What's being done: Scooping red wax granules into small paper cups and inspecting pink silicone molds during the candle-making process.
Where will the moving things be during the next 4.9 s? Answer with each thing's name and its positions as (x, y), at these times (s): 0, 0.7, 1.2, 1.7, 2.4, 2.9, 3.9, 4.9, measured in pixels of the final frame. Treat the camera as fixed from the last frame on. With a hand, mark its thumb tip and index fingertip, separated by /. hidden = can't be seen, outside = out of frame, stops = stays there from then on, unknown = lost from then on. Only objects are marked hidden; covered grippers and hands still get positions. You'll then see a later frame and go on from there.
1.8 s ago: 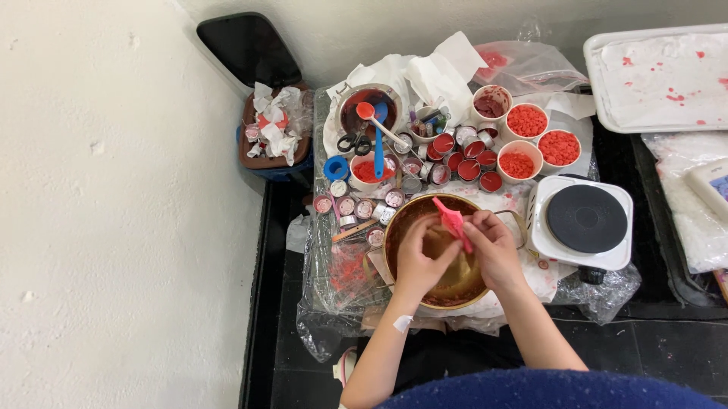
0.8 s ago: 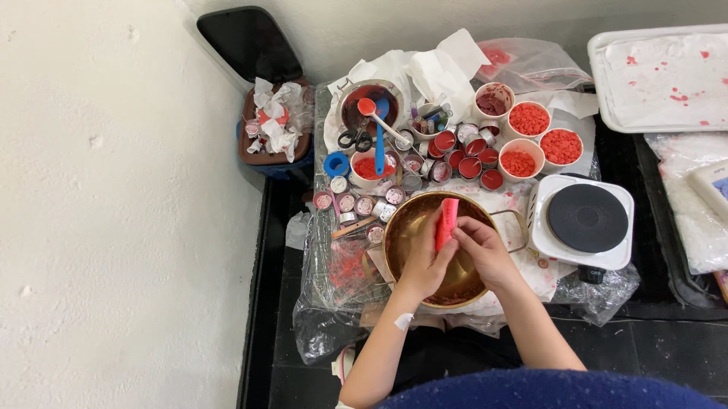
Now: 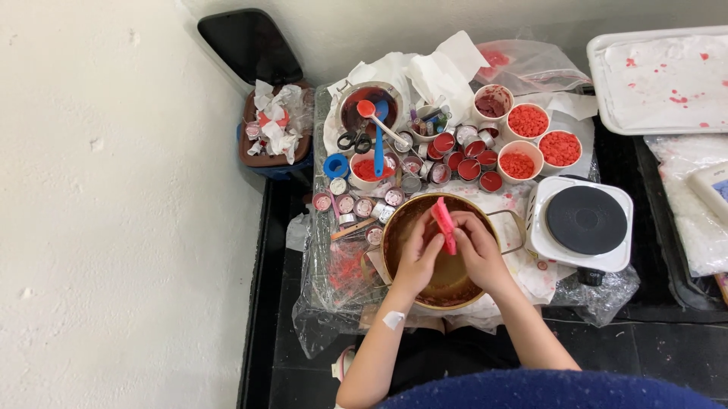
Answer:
red molded wax sheet: (433, 220) (428, 215) (429, 215) (441, 222) (425, 217) (417, 215) (428, 222) (436, 233)
left hand: (441, 235)/(436, 207) (435, 233)/(445, 219) (429, 231)/(438, 217) (454, 246)/(454, 219) (439, 238)/(442, 217) (421, 229)/(431, 211) (442, 237)/(434, 210) (449, 239)/(440, 209)
right hand: (455, 230)/(447, 225) (446, 230)/(441, 231) (449, 229)/(442, 229) (464, 220)/(460, 213) (450, 226)/(443, 228) (440, 242)/(436, 234) (448, 225)/(443, 221) (446, 226)/(449, 216)

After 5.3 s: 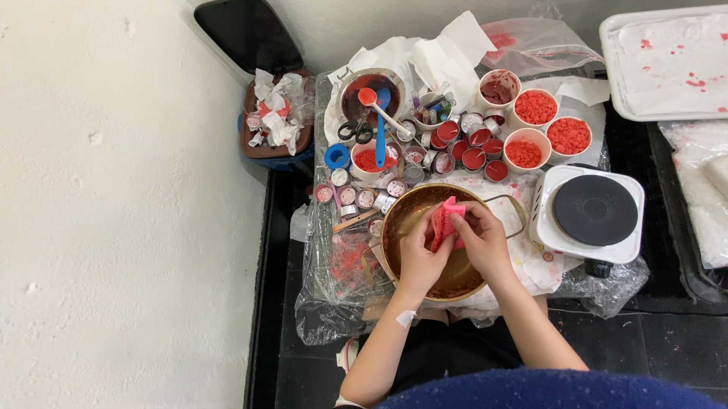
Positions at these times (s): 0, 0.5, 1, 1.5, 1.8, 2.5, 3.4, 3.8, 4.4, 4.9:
red molded wax sheet: (438, 226) (434, 225) (430, 224) (429, 224) (427, 224) (436, 221) (424, 214) stops
left hand: (453, 234)/(444, 203) (453, 234)/(443, 207) (453, 233)/(441, 214) (454, 235)/(439, 211) (451, 235)/(441, 214) (450, 233)/(432, 197) (425, 219)/(428, 202) (424, 218)/(428, 204) (432, 221)/(432, 205) (432, 222)/(431, 205)

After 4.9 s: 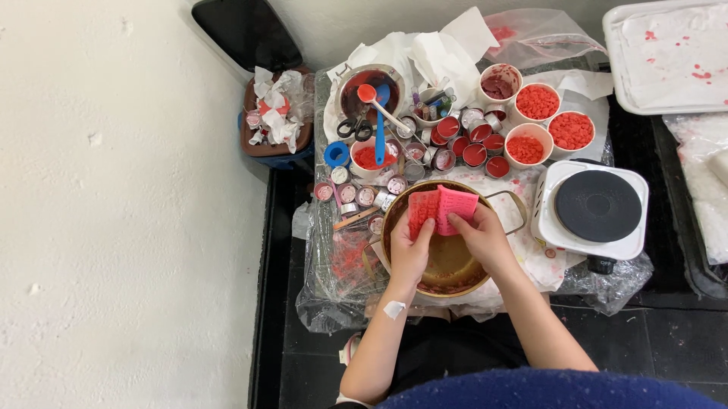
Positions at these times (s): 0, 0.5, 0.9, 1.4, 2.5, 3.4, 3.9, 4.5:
pink silicone mold: (457, 210) (460, 214) (462, 214) (463, 216) (466, 216) (465, 209) (465, 216) (445, 219)
left hand: (431, 219)/(430, 203) (435, 219)/(436, 207) (436, 219)/(437, 207) (435, 220)/(434, 204) (430, 219)/(427, 201) (407, 215)/(406, 198) (411, 215)/(405, 197) (435, 222)/(438, 213)
right hand: (450, 215)/(446, 206) (453, 209)/(449, 203) (454, 209)/(451, 199) (455, 210)/(451, 202) (460, 207)/(456, 200) (485, 202)/(470, 193) (478, 209)/(469, 201) (455, 218)/(455, 202)

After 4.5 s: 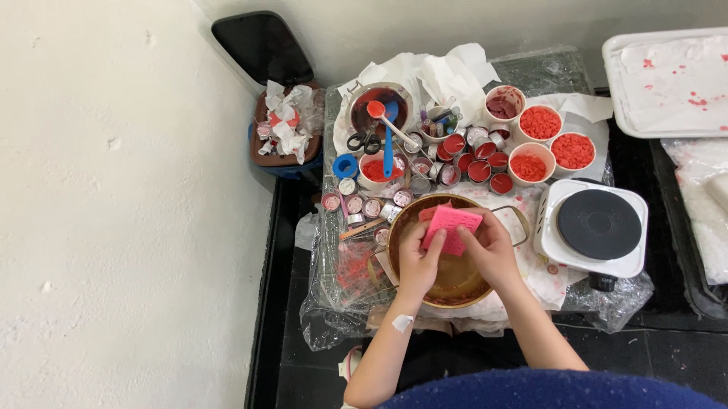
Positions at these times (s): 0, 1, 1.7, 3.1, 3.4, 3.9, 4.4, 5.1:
pink silicone mold: (452, 231) (344, 247) (356, 256) stops
red molded wax sheet: (430, 214) (445, 230) (457, 249) (442, 235) (444, 235) (446, 229) (425, 182) (380, 205)
paper cup with red wax: (380, 170) (380, 170) (380, 170) (380, 170) (380, 170) (380, 170) (384, 170) (372, 201)
left hand: (442, 233)/(445, 225) (333, 240)/(331, 231) (443, 238)/(444, 225) (417, 229)/(416, 218) (418, 229)/(417, 217) (416, 228)/(414, 215) (387, 195)/(378, 181) (376, 226)/(369, 196)
right hand: (462, 230)/(462, 215) (459, 226)/(458, 219) (454, 236)/(451, 230) (473, 226)/(475, 212) (475, 225)/(478, 211) (479, 219)/(483, 209) (459, 178)/(464, 167) (406, 207)/(412, 204)

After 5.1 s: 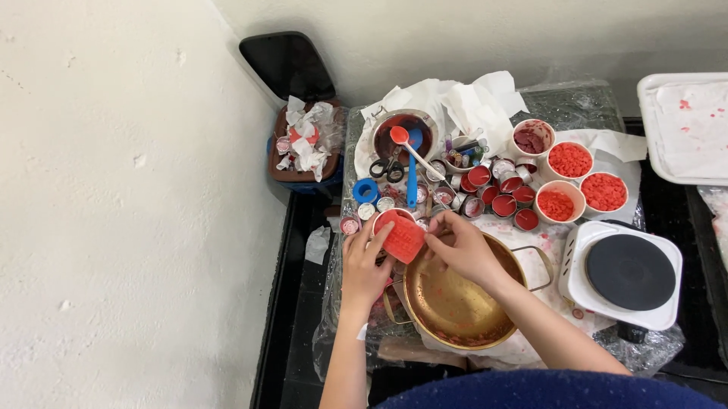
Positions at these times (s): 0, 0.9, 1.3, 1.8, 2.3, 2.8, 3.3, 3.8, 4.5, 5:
red molded wax sheet: (403, 236) (402, 198) stops
paper cup with red wax: (392, 227) (392, 206) (400, 198) stops
small aluminum tealight cup: hidden hidden (471, 204) (471, 211) (461, 273) (459, 291) (460, 291) (453, 286) (473, 231) hidden
thin metal pick: hidden hidden hidden hidden hidden hidden hidden hidden (373, 259) (449, 230)
left hand: (394, 253)/(390, 223) (398, 226)/(366, 185) (397, 223)/(369, 183) (363, 265)/(358, 258) (370, 268)/(367, 260) (444, 301)/(431, 272) (370, 278)/(364, 275) (381, 263)/(379, 262) (367, 268)/(362, 267) (367, 258)/(363, 256)
right hand: (427, 236)/(434, 233) (480, 233)/(474, 224) (478, 212)/(477, 191) (478, 204)/(480, 196) (465, 268)/(456, 260) (461, 283)/(461, 272) (461, 285)/(458, 280) (454, 282)/(450, 276) (486, 230)/(482, 215) (449, 237)/(444, 219)

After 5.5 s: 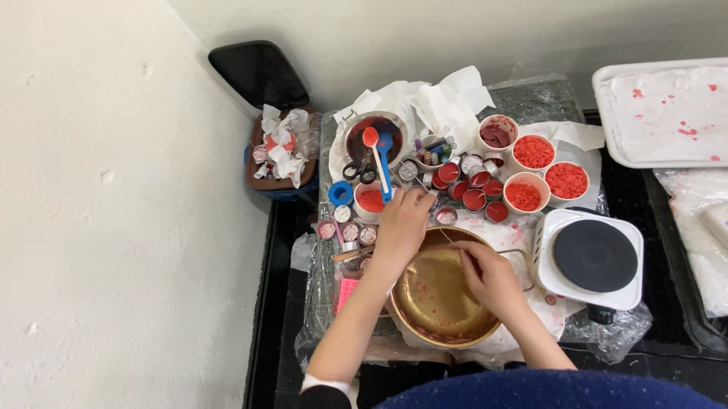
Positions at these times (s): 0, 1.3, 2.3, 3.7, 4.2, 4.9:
thin metal pick: (448, 237) (444, 257) (438, 261) (438, 254) (434, 247) (435, 257)
left hand: (427, 212)/(433, 197) (419, 254)/(424, 232) (435, 264)/(430, 240) (412, 254)/(423, 234) (406, 250)/(421, 233) (406, 254)/(424, 242)
right hand: (461, 256)/(457, 244) (457, 256)/(450, 243) (445, 267)/(440, 258) (451, 261)/(447, 252) (450, 261)/(440, 246) (443, 261)/(441, 253)

